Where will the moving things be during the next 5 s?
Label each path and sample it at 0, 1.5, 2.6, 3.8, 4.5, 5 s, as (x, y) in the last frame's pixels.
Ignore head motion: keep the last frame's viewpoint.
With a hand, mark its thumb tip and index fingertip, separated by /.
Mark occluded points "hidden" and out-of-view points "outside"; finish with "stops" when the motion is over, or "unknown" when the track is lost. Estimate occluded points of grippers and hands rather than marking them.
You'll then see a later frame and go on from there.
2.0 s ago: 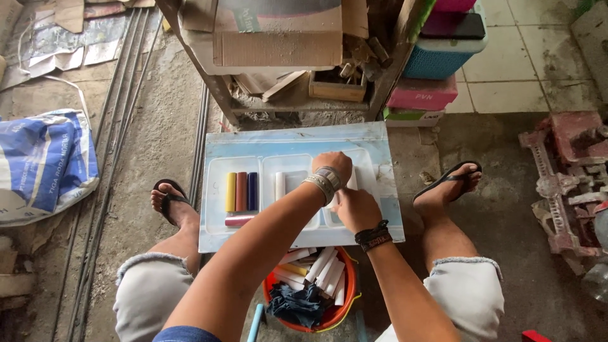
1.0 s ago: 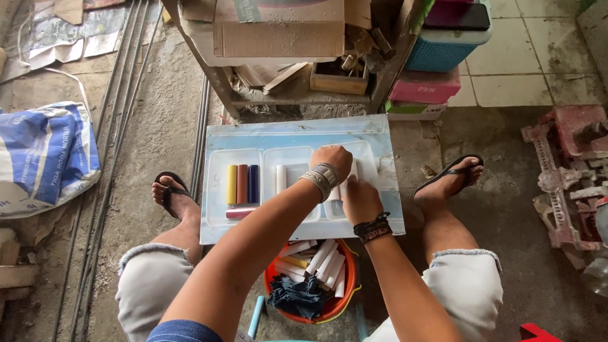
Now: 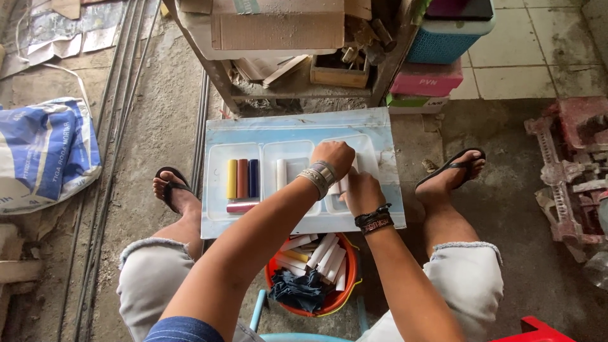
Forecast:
left hand: (343, 160)/(341, 165) (343, 160)/(342, 166) (307, 277)/(304, 270) (307, 263)/(307, 265) (288, 274)/(288, 271) (289, 291)/(291, 277)
right hand: (343, 189)/(351, 182) (340, 194)/(353, 182) (329, 281)/(326, 275) (309, 275)/(314, 278) (304, 299)/(308, 284) (317, 286)/(314, 281)

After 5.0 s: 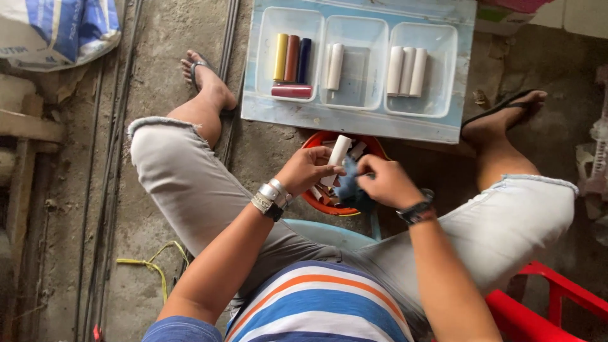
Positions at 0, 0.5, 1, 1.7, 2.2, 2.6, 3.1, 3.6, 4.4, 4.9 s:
white plastic tube piece: (336, 159) (344, 155) (349, 153) (347, 163) (345, 170) (354, 167) (350, 151) (352, 154) (351, 160) (346, 162)
dark blue cloth rag: (350, 184) (347, 175) (345, 164) (351, 162) (361, 159) (380, 153) (360, 162) (362, 159) (373, 160) (366, 161)
left hand: (341, 172)/(342, 162) (343, 166)/(348, 155) (341, 170)/(354, 155) (346, 187)/(351, 181) (350, 180)/(356, 180) (351, 177)/(358, 171) (347, 172)/(355, 155) (345, 171)/(352, 157) (348, 175)/(357, 159) (349, 173)/(360, 155)
right hand: (362, 178)/(358, 174) (346, 163)/(351, 158) (334, 177)/(338, 155) (340, 161)/(352, 148) (350, 152)/(365, 144) (376, 140)/(389, 130) (354, 159)/(357, 148) (358, 157)/(359, 147) (371, 149)/(374, 142) (358, 156)/(362, 149)

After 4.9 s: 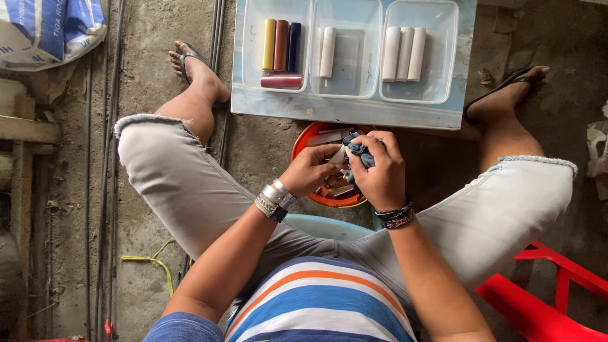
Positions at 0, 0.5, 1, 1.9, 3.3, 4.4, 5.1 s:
white plastic tube piece: (340, 155) (346, 148) (339, 154) (332, 142) (326, 131) (342, 148) (335, 165)
dark blue cloth rag: (360, 154) (351, 158) (362, 153) (364, 166) (355, 158) (341, 168) (345, 158)
left hand: (343, 167)/(355, 147) (341, 166)/(353, 155) (340, 166)/(352, 153) (343, 147)/(342, 143) (336, 147)/(341, 142) (340, 178)/(344, 177) (341, 178)/(346, 178)
right hand: (352, 148)/(355, 142) (343, 160)/(343, 151) (351, 150)/(355, 143) (356, 144)/(363, 139) (358, 165)/(360, 132) (341, 171)/(340, 159) (353, 159)/(346, 139)

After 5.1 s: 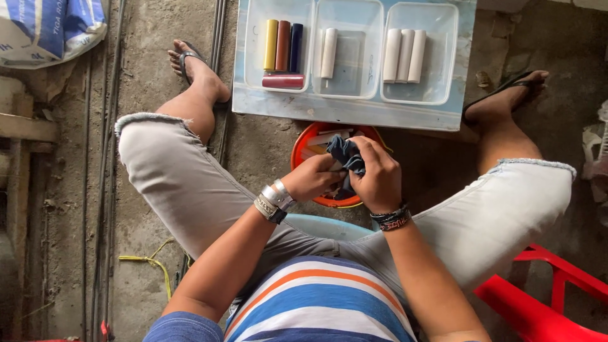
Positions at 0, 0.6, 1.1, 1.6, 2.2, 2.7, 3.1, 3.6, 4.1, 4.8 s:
white plastic tube piece: (336, 165) (345, 157) (348, 150) (341, 163) (340, 158) (344, 145) (347, 155) (341, 160) (343, 157) (338, 157)
dark blue cloth rag: (347, 158) (383, 140) (346, 157) (361, 145) (357, 144) (343, 160) (366, 140) (359, 148) (365, 155) (362, 154)
left hand: (342, 178)/(347, 178) (345, 171)/(355, 164) (339, 179)/(344, 176) (350, 182)/(358, 167) (333, 143)/(355, 167) (322, 145)/(341, 169) (338, 146)/(361, 147) (334, 150)/(357, 155) (339, 145)/(359, 158) (337, 144)/(351, 158)
right hand: (354, 159)/(348, 138) (389, 134)/(399, 127) (338, 164)/(347, 152) (352, 148)/(364, 140) (352, 148)/(360, 145) (335, 165)/(340, 158) (363, 138)/(373, 129) (347, 148)/(354, 140) (354, 155)/(366, 137) (348, 157)/(361, 137)

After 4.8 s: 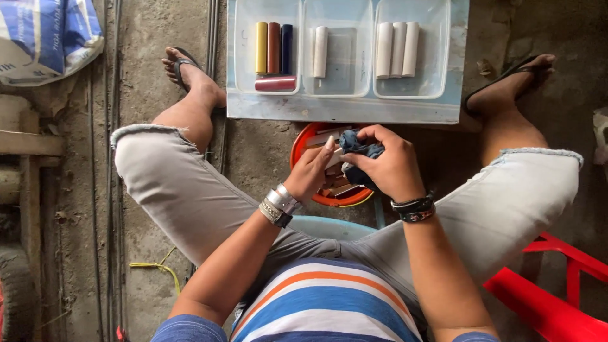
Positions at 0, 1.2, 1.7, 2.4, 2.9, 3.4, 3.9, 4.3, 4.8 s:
white plastic tube piece: (334, 157) (339, 157) (339, 157) (337, 159) (342, 156) (338, 153) (342, 140) (337, 150) (342, 139)
left hand: (333, 144)/(349, 157) (337, 145)/(355, 159) (338, 147)/(354, 164) (334, 147)/(348, 166) (333, 142)/(357, 155) (331, 137)/(350, 155) (330, 144)/(347, 157) (334, 136)/(356, 135) (323, 144)/(341, 151)
right hand: (344, 156)/(356, 135) (352, 155)/(366, 134) (349, 156)/(363, 135) (340, 157)/(350, 136) (364, 144)/(360, 137) (350, 147)/(353, 136) (339, 154)/(344, 146) (349, 139)/(357, 135) (338, 153)/(344, 150)

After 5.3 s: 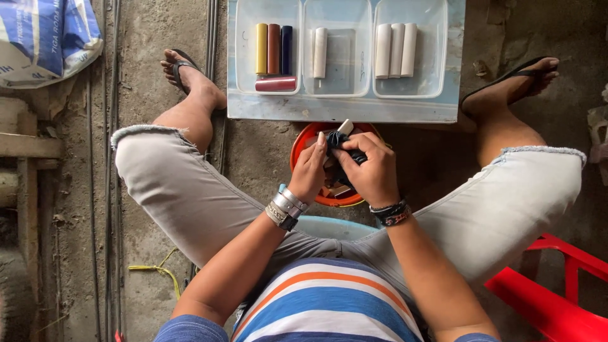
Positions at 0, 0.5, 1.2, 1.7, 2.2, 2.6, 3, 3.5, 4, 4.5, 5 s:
left hand: (322, 143)/(338, 153) (325, 144)/(340, 156) (325, 145)/(342, 160) (320, 142)/(337, 159) (323, 142)/(338, 156) (317, 138)/(340, 150) (317, 135)/(337, 139) (325, 140)/(338, 138) (322, 140)/(337, 140) (322, 135)/(338, 137) (322, 133)/(333, 153)
right hand: (335, 150)/(343, 148) (340, 144)/(348, 143) (347, 139)/(354, 137) (337, 151)/(343, 148) (341, 145)/(347, 144) (351, 135)/(360, 137) (335, 155)/(344, 154) (339, 151)/(346, 150) (339, 147)/(345, 146) (348, 134)/(357, 136) (343, 143)/(350, 145)

